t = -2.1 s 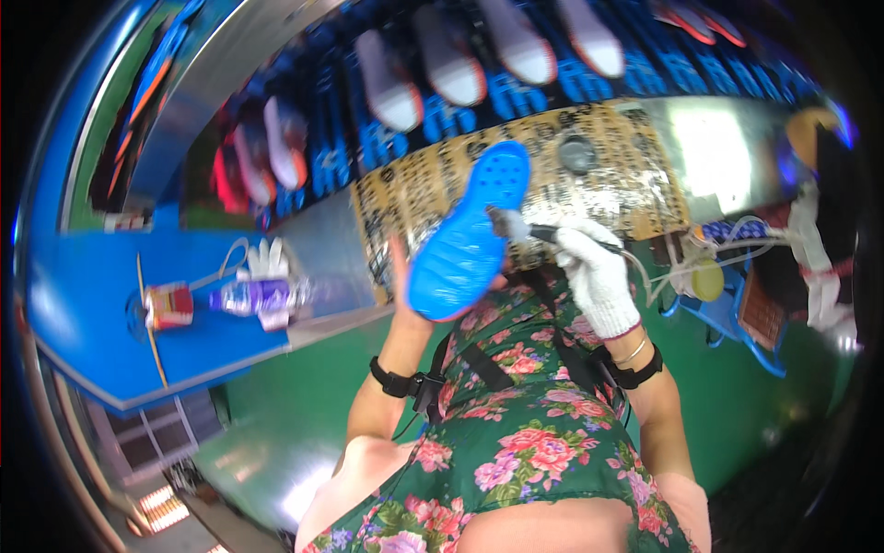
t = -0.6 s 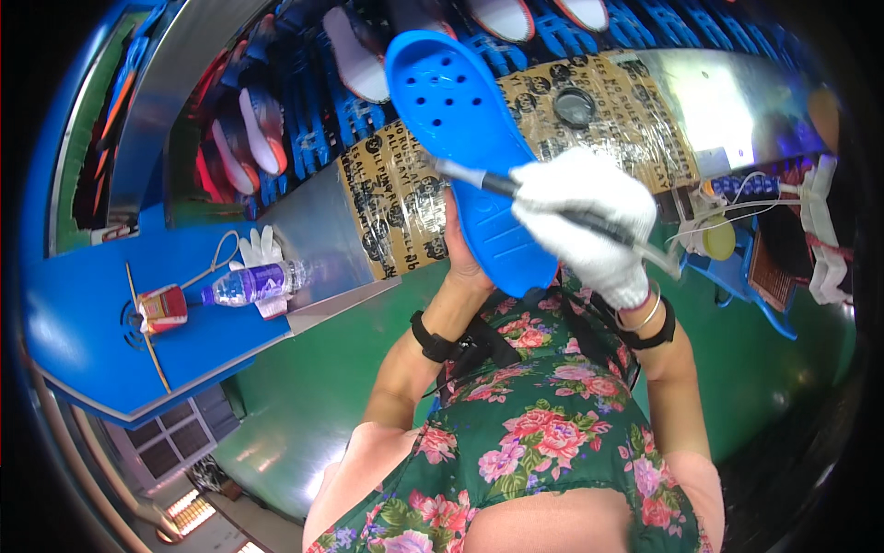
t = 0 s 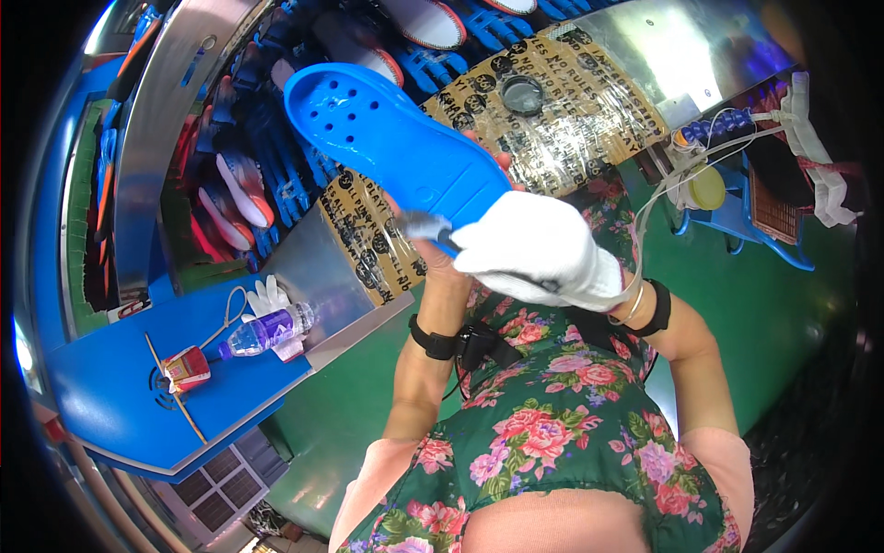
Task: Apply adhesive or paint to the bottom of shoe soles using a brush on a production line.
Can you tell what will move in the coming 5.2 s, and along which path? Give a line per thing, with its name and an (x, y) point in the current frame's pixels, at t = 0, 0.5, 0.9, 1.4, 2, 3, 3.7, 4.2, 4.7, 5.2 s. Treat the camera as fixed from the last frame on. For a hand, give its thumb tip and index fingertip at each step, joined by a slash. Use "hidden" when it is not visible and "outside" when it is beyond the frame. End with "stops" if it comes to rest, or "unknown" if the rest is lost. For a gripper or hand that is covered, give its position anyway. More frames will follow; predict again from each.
black glue brush with feed tube: (467, 243) (488, 222) (485, 265) (499, 279) (483, 266) (653, 133) (560, 156) (580, 148) (596, 146) (600, 133)
blue shoe sole with orange trim: (403, 159) (393, 155) (402, 138) (426, 138) (446, 134) (375, 73) hidden hidden hidden hidden
blue shoe sole with orange trim: hidden hidden hidden hidden hidden hidden hidden hidden outside (486, 166)
left hand: (380, 187)/(463, 134) (354, 193)/(442, 126) (355, 187)/(446, 125) (365, 168)/(465, 127) (369, 160)/(446, 130) (270, 228)/(441, 63) unknown
right hand: (480, 268)/(466, 259) (497, 251)/(491, 238) (502, 288)/(490, 286) (508, 297)/(506, 287) (503, 295)/(491, 290) (677, 147)/(682, 132) (569, 156)/(563, 144) (585, 149)/(583, 136) (606, 149)/(605, 134) (624, 140)/(615, 118)

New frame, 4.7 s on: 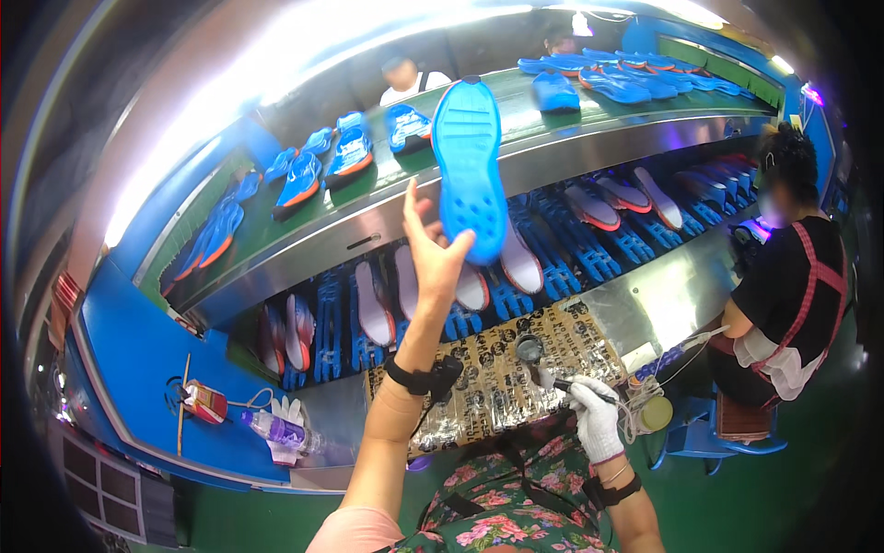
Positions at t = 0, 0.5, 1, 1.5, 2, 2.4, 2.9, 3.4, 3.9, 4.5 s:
black glue brush with feed tube: (569, 386) (565, 374) (506, 373) (488, 370) (487, 399) (497, 392) (474, 413) (491, 425) (480, 443) (487, 443)
blue shoe sole with orange trim: (470, 169) (493, 389) (489, 405) (488, 401) (480, 389) (473, 392) (459, 375) (445, 367) (453, 369) (475, 377)
left hand: (470, 235)/(410, 184) (485, 420)/(505, 387) (438, 389)/(515, 391) (448, 395)/(491, 378) (438, 391)/(486, 378) (428, 383)/(477, 374) (414, 372)/(488, 373) (401, 369)/(473, 372) (406, 355)/(475, 359) (435, 346)/(492, 365)
right hand: (575, 388)/(577, 378) (578, 378)/(576, 365) (512, 383)/(513, 369) (490, 398)/(481, 385) (491, 411)/(489, 400) (500, 407)/(499, 395) (476, 435)/(470, 423) (491, 437)/(491, 429) (486, 464)/(479, 453) (494, 455)/(487, 447)

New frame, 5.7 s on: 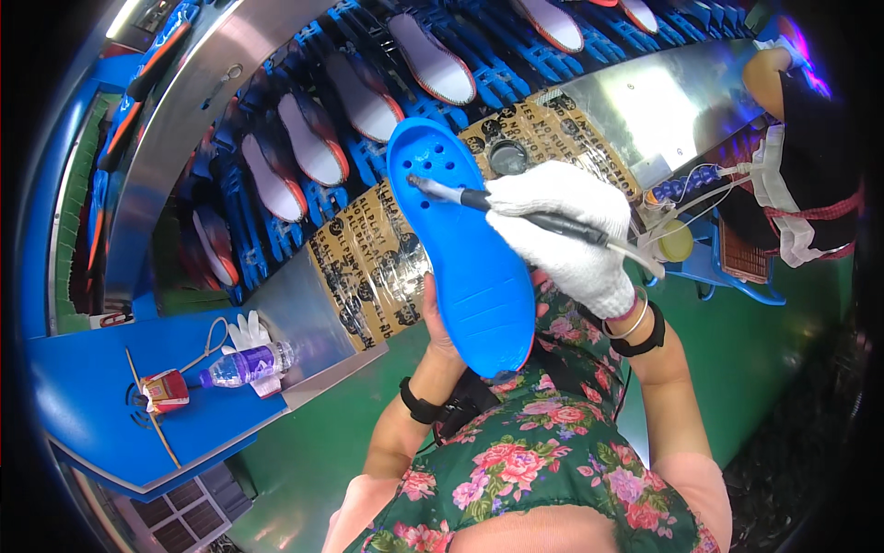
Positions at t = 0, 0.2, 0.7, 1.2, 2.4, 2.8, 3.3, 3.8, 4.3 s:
black glue brush with feed tube: (495, 205) (473, 187) (457, 252) (488, 237) (483, 328) (484, 345) (484, 354) (486, 311) (521, 244)
blue shoe sole with orange trim: (467, 252) (472, 249) (449, 227) (421, 214) (427, 198) (431, 202) (454, 208) (458, 191) (463, 215)
left hand: (407, 271)/(498, 239) (431, 280)/(487, 244) (405, 263)/(467, 223) (382, 245)/(435, 185) (368, 218)/(458, 176) (361, 224)/(459, 177) (378, 216)/(478, 197) (386, 202)/(470, 194) (415, 218)/(486, 212)
right hand: (505, 220)/(501, 194) (492, 232)/(478, 212) (483, 279)/(470, 263) (486, 265)/(486, 254) (490, 348)/(487, 339) (493, 357)/(491, 346) (497, 365)/(493, 358) (497, 332)/(494, 325) (520, 256)/(516, 244)

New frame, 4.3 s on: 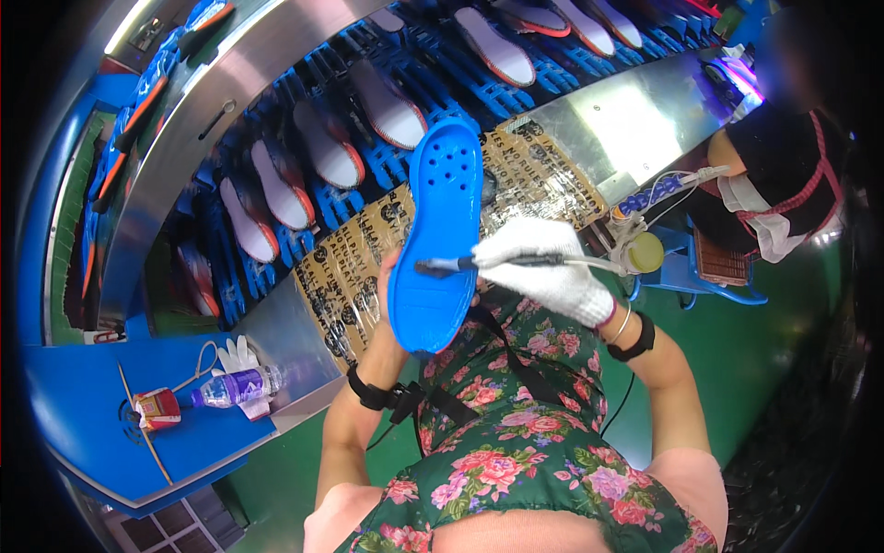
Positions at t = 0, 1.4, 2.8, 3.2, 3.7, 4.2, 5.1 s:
black glue brush with feed tube: (490, 261) (519, 245) (587, 215) (523, 237) (477, 192) (442, 267) (448, 286)
blue shoe sole with orange trim: (439, 238) outside outside hidden hidden hidden hidden
blue shoe sole with orange trim: hidden outside (371, 33) (479, 237) (470, 267) (442, 251) (411, 245)
left hand: (395, 242)/(461, 235) outside (394, 90)/(368, 59) (446, 265)/(487, 236) (396, 267)/(471, 228) (387, 261)/(439, 231) (358, 257)/(440, 241)
right hand: (490, 272)/(486, 261) (522, 249)/(517, 236) (603, 220)/(598, 205) (533, 254)/(532, 228) (489, 231)/(486, 209) (455, 293)/(442, 283) (463, 313)/(452, 305)

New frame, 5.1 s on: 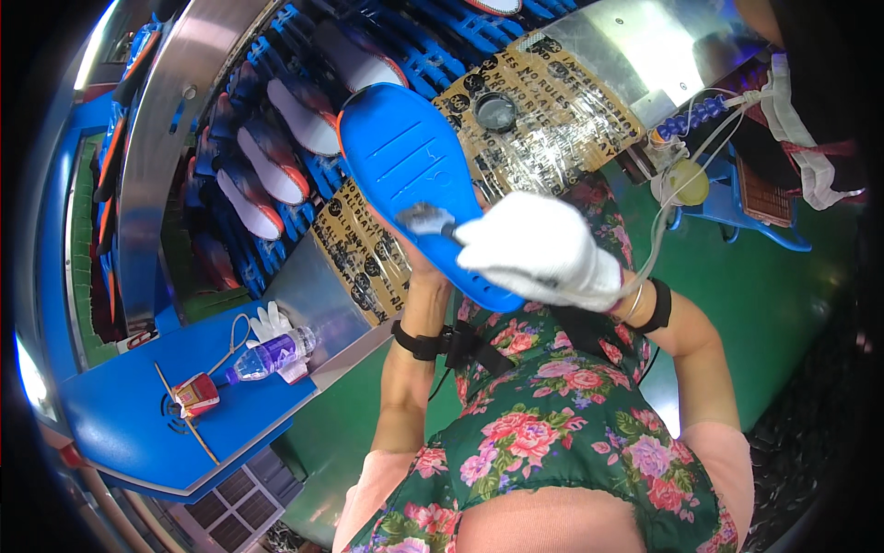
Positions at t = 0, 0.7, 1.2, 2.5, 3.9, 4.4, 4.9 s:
black glue brush with feed tube: (463, 236) (470, 271) (491, 274) (499, 202) (457, 187) (472, 235) (460, 237)
blue shoe sole with orange trim: (421, 191) (401, 184) (406, 184) (418, 235) (454, 203) (413, 177) (400, 168)
left hand: (368, 210)/(457, 180) (349, 208)/(436, 176) (339, 186)/(430, 150) (380, 239)/(435, 213) (423, 235)/(473, 198) (378, 216)/(441, 149) (365, 203)/(447, 139)
right hand: (483, 265)/(468, 260) (488, 295)/(478, 289) (500, 291)/(491, 282) (515, 196)/(505, 185) (477, 225)/(469, 207) (481, 252)/(474, 240) (486, 265)/(472, 256)

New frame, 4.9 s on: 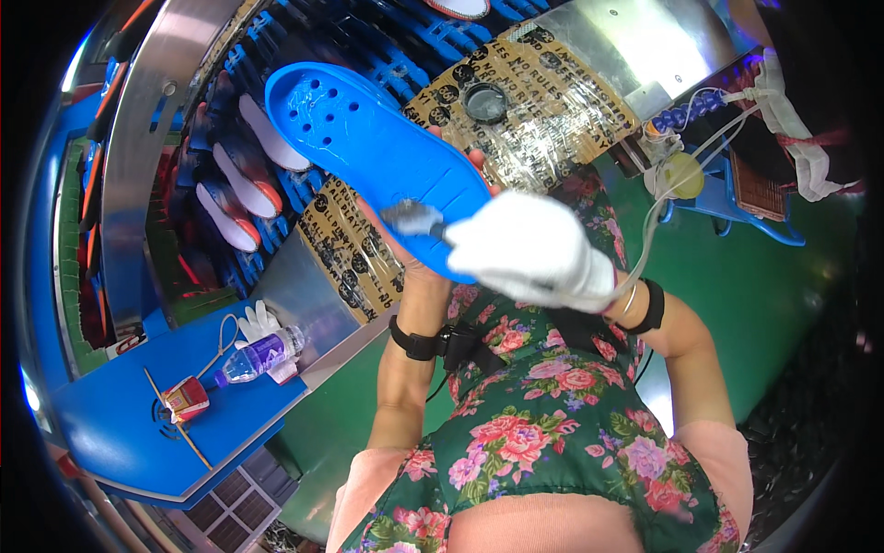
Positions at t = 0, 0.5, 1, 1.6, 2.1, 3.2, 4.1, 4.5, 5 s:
black glue brush with feed tube: (450, 235) (465, 287) (467, 258) (463, 302) (468, 293) (513, 68) (543, 167) (550, 183) (547, 185)
blue shoe sole with orange trim: (387, 163) (391, 158) (410, 152) (454, 149) (466, 159) (456, 172) hidden hidden hidden
left hand: (351, 200)/(436, 132) (336, 206)/(418, 132) (341, 182)/(444, 132) (356, 166)/(463, 151) (373, 167)/(468, 165) (394, 185)/(486, 170) unknown
right hand: (477, 264)/(463, 256) (483, 306)/(473, 296) (483, 278)/(473, 266) (497, 327)/(476, 329) (503, 322)/(486, 315) (512, 88)/(502, 71) (555, 174)/(549, 155) (552, 189)/(545, 174) (549, 186)/(542, 172)

